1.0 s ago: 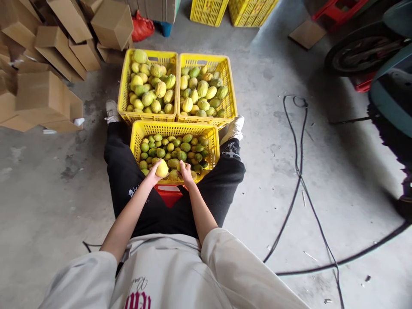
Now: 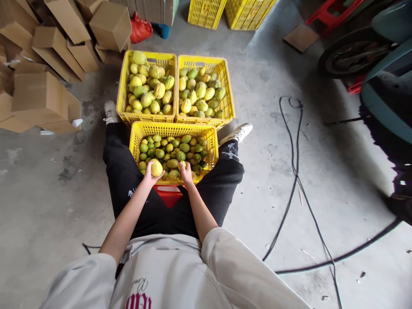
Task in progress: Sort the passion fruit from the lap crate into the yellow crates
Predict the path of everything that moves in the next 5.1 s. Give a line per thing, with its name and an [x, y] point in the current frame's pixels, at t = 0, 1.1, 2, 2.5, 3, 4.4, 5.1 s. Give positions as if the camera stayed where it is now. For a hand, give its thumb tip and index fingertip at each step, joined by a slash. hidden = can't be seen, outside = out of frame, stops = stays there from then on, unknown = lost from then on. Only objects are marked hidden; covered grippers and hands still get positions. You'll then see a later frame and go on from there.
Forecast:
left hand: [154, 161]/[154, 162] [156, 162]/[159, 163] [163, 162]/[162, 163] unknown

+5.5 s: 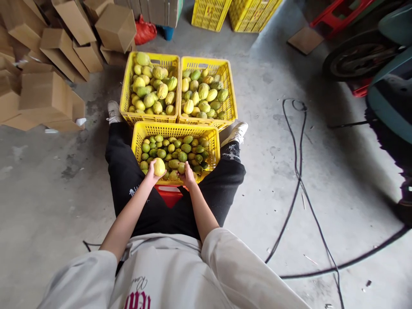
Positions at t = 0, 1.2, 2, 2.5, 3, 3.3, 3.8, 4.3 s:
left hand: [155, 159]/[157, 160] [163, 161]/[164, 163] [164, 161]/[163, 162] [157, 160]/[163, 162] stops

